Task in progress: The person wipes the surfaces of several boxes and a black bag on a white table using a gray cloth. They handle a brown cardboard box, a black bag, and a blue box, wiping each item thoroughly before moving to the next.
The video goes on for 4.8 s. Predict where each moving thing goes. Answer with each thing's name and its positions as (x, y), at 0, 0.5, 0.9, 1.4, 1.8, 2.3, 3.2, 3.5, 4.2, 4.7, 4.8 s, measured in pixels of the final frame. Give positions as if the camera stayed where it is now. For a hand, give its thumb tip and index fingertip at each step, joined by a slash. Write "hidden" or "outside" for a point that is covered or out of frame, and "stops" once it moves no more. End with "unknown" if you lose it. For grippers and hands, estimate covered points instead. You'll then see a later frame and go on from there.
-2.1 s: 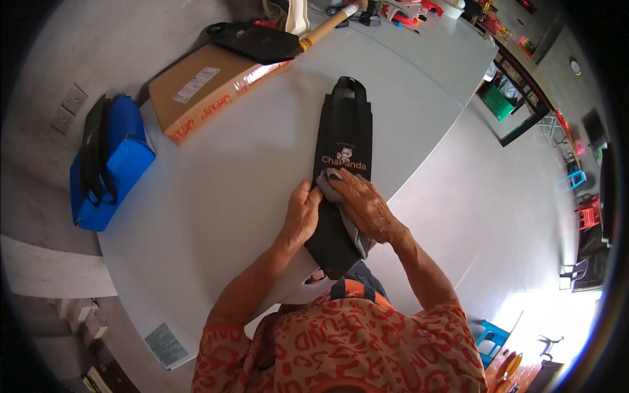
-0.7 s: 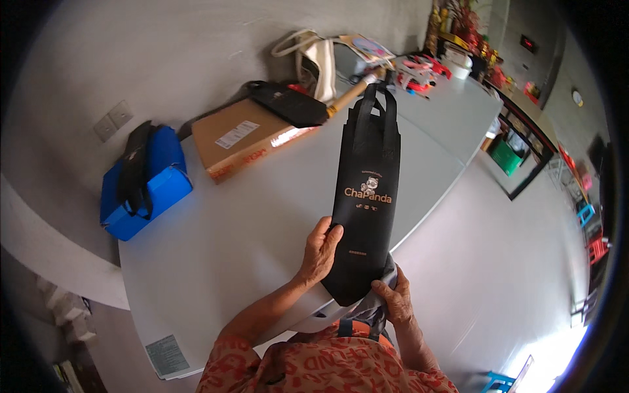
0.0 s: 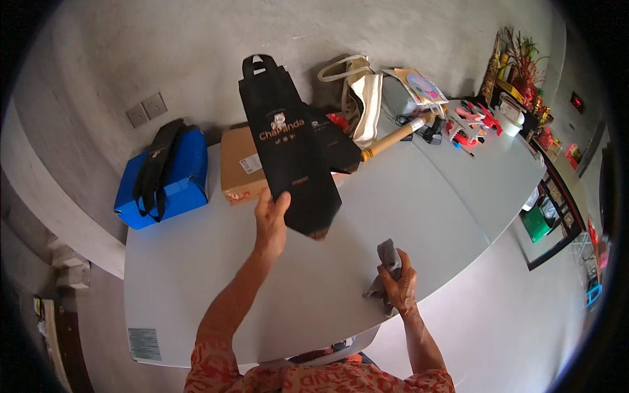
black ChaPanda bag: (288, 147) (321, 135) (315, 136) (324, 133) stops
black ChaPanda Coffee bag: (157, 167) (157, 167) (157, 167) (157, 167) (159, 168) (166, 189) (319, 250) (327, 249) (356, 277) stops
gray cloth: (387, 267) (384, 275) (381, 275) (395, 265) (385, 269) (385, 269) (385, 269) (379, 256) (410, 248) (386, 262) (398, 252)
left hand: (290, 194)/(290, 184) (315, 144)/(312, 139) (315, 145)/(304, 150) (203, 193)/(184, 196) (154, 207)/(160, 212) (186, 241)/(191, 241) (277, 288)/(281, 278) (281, 281)/(285, 273) (308, 284)/(312, 264) (355, 297)/(367, 274) (355, 297)/(367, 275)
right hand: (380, 269)/(391, 251) (376, 279)/(388, 260) (376, 281)/(388, 261) (388, 269)/(398, 253) (365, 264)/(371, 234) (202, 201)/(214, 201) (325, 281)/(328, 268) (362, 279)/(373, 259) (416, 257)/(415, 243) (389, 279)/(387, 264) (398, 268)/(398, 253)

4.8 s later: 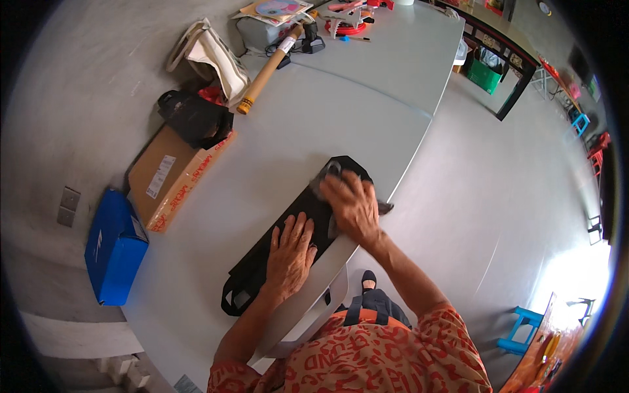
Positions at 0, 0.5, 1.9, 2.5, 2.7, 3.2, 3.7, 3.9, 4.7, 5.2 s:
black ChaPanda Coffee bag: (295, 231) (290, 240) (288, 239) (285, 240) (283, 241) (272, 246) (276, 244) (278, 244) (284, 241) (286, 242)
gray cloth: (329, 180) (340, 171) (319, 181) (304, 228) (324, 194) (299, 214) (302, 206) (329, 175) (351, 171) (333, 192)
left hand: (313, 250)/(310, 222) (320, 245)/(315, 218) (294, 277)/(296, 255) (295, 276)/(298, 255) (297, 277)/(299, 256) (296, 275)/(271, 239) (297, 278)/(276, 244) (298, 276)/(283, 245) (296, 278)/(292, 251) (296, 277)/(292, 250)
right hand: (338, 198)/(327, 183) (346, 190)/(337, 175) (326, 195)/(315, 179) (319, 249)/(303, 233) (333, 216)/(321, 199) (309, 233)/(294, 219) (316, 220)/(300, 206) (332, 193)/(324, 177) (354, 182)/(350, 164) (339, 211)/(332, 192)

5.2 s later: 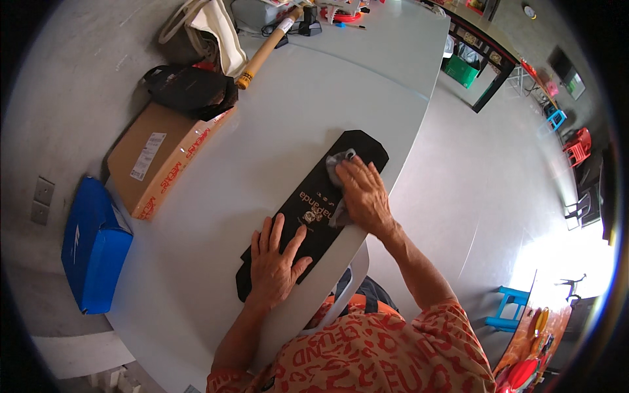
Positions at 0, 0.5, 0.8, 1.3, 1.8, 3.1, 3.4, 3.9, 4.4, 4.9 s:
gray cloth: (339, 168) (343, 138) (328, 165) (312, 181) (278, 213) (314, 219) (290, 254) (272, 250) (288, 205) (290, 204)
left hand: (308, 258)/(304, 229) (310, 258)/(305, 229) (310, 255)/(305, 226) (295, 261)/(292, 235) (274, 273)/(264, 253) (274, 275)/(264, 260) (273, 277)/(263, 261) (275, 276)/(264, 258) stops
right hand: (348, 186)/(342, 166) (346, 147)/(345, 129) (337, 182)/(329, 162) (324, 199)/(315, 177) (293, 233)/(278, 218) (326, 241)/(307, 232) (310, 273)/(290, 264) (293, 268)/(270, 258) (300, 221)/(284, 205) (304, 222)/(289, 205)

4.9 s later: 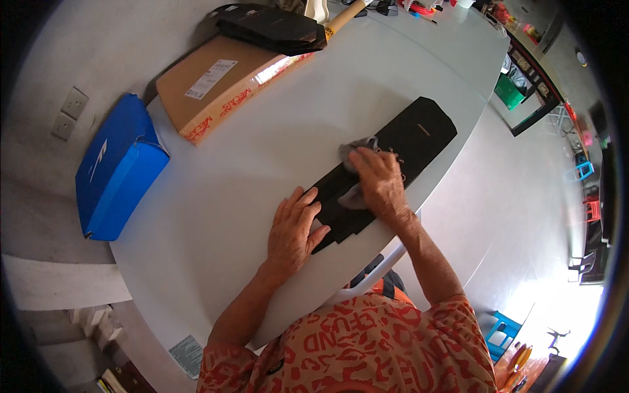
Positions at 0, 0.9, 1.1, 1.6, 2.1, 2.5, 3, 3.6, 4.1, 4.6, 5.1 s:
black ChaPanda Coffee bag: (374, 172) (374, 171) (384, 181) (395, 196) (417, 156) (389, 172) (385, 173) (387, 179) (382, 180) (358, 183) (357, 188)
gray cloth: (355, 155) (384, 151) (398, 158) (404, 177) (439, 161) (357, 187) (376, 149) (371, 160) (410, 117) (408, 143) (419, 131)
left hand: (324, 229)/(318, 208) (323, 228)/(333, 208) (344, 257)/(341, 219) (358, 258)/(360, 226) (346, 193)/(339, 209) (345, 206)/(339, 212) (347, 206)/(329, 215) (345, 212)/(334, 219) (340, 211)/(333, 215) (376, 196)/(385, 174) (400, 202)/(409, 175)
right hand: (363, 176)/(355, 154) (394, 171)/(383, 152) (409, 179)/(400, 158) (412, 196)/(406, 177) (435, 199)/(439, 177) (364, 209)/(355, 192) (380, 172)/(371, 156) (378, 182)/(368, 164) (405, 147)/(409, 116) (407, 167)/(406, 146) (422, 151)/(421, 129)

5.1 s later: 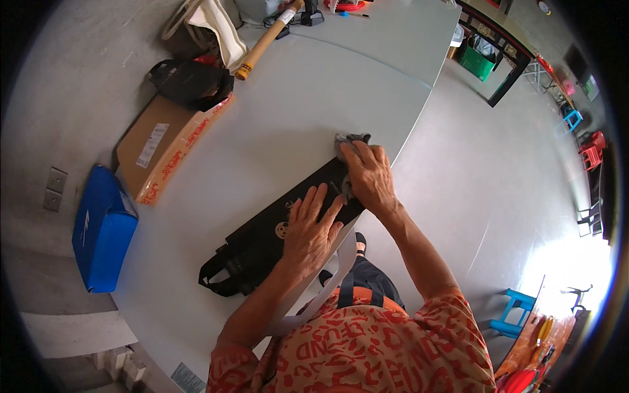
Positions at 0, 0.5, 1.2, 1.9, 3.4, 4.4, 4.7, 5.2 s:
black ChaPanda Coffee bag: (288, 223) (289, 223) (284, 226) (292, 222) (288, 224) (325, 176) stops
gray cloth: (348, 147) (362, 163) (346, 167) (304, 196) (349, 148) (333, 204) (322, 162) (305, 185)
left hand: (339, 226)/(340, 198) (340, 227)/(343, 199) (340, 227)/(334, 198) (312, 245)/(291, 206) (321, 252)/(293, 208) (327, 235)/(313, 201) (341, 261)/(317, 213) (341, 261)/(322, 219)
right hand: (356, 168)/(348, 146) (369, 179)/(359, 158) (353, 194)/(344, 173) (313, 218)/(299, 203) (354, 163)/(347, 143) (342, 232)/(330, 214) (337, 177)/(324, 161) (325, 197)/(307, 185)

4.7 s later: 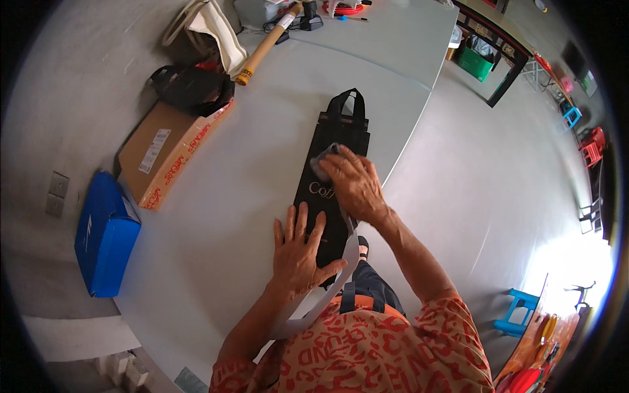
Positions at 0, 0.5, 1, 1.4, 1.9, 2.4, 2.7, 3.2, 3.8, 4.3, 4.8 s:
gray cloth: (324, 164) (308, 188) (313, 144) (330, 125) (332, 175) (369, 117) (324, 165) (328, 118) (311, 197) (330, 145) (296, 218)
left hand: (345, 263)/(320, 215) (345, 263)/(325, 221) (344, 267)/(331, 226) (347, 265)/(331, 225) (345, 263)/(330, 225) (344, 266)/(331, 227) (343, 264)/(331, 225) (347, 266)/(332, 228) (348, 262)/(319, 218) (335, 269)/(307, 220) (332, 263)/(276, 216)
right hand: (339, 179)/(326, 163) (327, 200)/(310, 188) (329, 151)/(314, 139) (339, 132)/(327, 118) (348, 193)/(331, 181) (379, 125)/(369, 109) (346, 171)/(330, 165) (339, 125)/(326, 114) (329, 211)/(310, 202) (344, 157)/(329, 139) (311, 232)/(293, 224)

